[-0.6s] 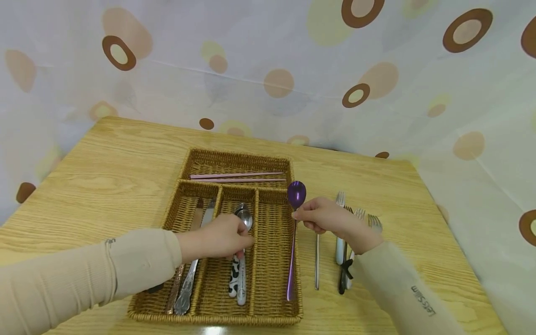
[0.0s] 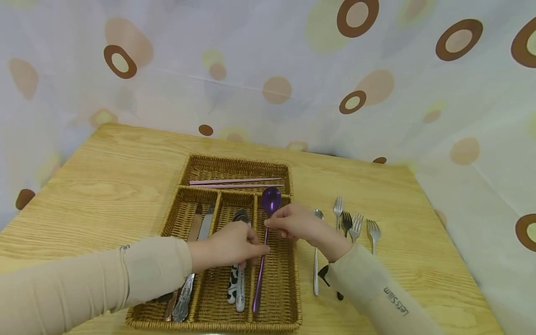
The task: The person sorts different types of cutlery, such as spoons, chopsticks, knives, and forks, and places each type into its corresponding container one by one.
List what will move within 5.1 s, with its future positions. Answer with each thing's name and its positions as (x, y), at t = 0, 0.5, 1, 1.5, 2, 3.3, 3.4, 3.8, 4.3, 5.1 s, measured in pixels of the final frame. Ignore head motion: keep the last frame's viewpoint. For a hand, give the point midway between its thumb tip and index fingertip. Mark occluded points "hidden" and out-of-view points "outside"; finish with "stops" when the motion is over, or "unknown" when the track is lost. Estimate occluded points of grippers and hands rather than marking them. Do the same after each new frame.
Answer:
purple spoon: (265, 248) (245, 255) (235, 258) (236, 259) (232, 262) stops
long silver spoon: (317, 252) (317, 252) (317, 252) (316, 250) (317, 251) (306, 241) (303, 241) (286, 242) (263, 246) (236, 247)
left hand: (271, 252) (254, 255) (245, 256) (246, 242) (244, 244) (257, 242) (258, 242) (258, 244) (266, 247) (246, 248)
right hand: (278, 225) (270, 220) (291, 216) (318, 230) (323, 238) (316, 227) (314, 227) (296, 226) (276, 229) (269, 224)

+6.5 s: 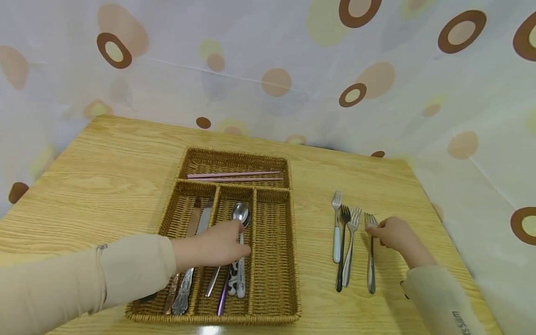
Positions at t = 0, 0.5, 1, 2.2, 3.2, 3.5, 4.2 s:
silver fork: (372, 252) (373, 252) (373, 250) (344, 242) (298, 241) (288, 241) (267, 240)
left hand: (255, 236) (256, 237) (259, 239) (270, 245) (297, 251) (294, 252) (275, 248)
right hand: (372, 233) (375, 237) (376, 236) (351, 227) (310, 222) (301, 223) (298, 214)

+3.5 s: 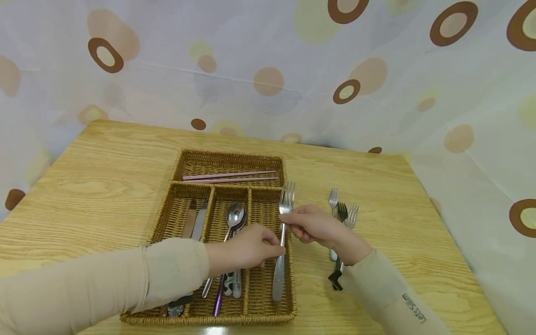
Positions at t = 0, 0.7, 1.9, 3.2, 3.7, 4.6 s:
silver fork: (282, 241) (261, 240) (270, 250) (264, 251) stops
silver fork: (347, 244) (347, 244) (347, 244) (351, 240) (345, 240) (310, 235)
left hand: (289, 251) (270, 247) (292, 265) (287, 259) stops
right hand: (296, 222) (293, 213) (344, 210) (356, 235) (349, 232) (317, 225)

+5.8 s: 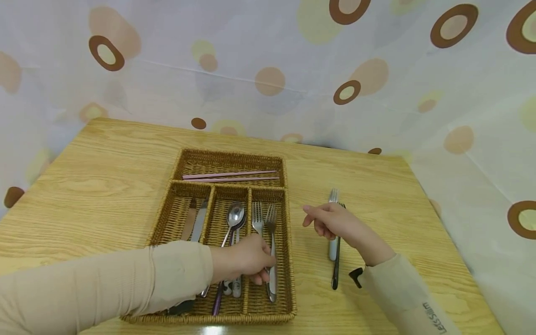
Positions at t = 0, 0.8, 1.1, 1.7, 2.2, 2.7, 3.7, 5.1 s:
black fork: (338, 246) (338, 245) (338, 245) (344, 242) (336, 239) (325, 236) (291, 243) (274, 253)
left hand: (279, 261) (289, 270) (287, 271) (287, 259) (286, 263) (286, 262) (294, 267) (286, 268)
right hand: (308, 216) (343, 223) (344, 229) (347, 229) (340, 223) (330, 220) (300, 224) (330, 212)

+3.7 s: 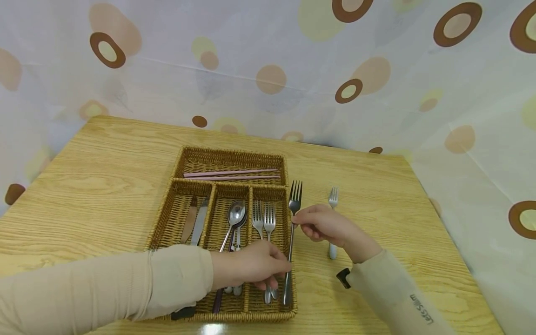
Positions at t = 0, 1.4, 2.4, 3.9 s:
black fork: (291, 242) (275, 251) (277, 254) (277, 255)
small fork with pale blue handle: (332, 223) (332, 223) (331, 225) (291, 234)
right hand: (301, 223) (331, 211) (335, 219) (302, 222)

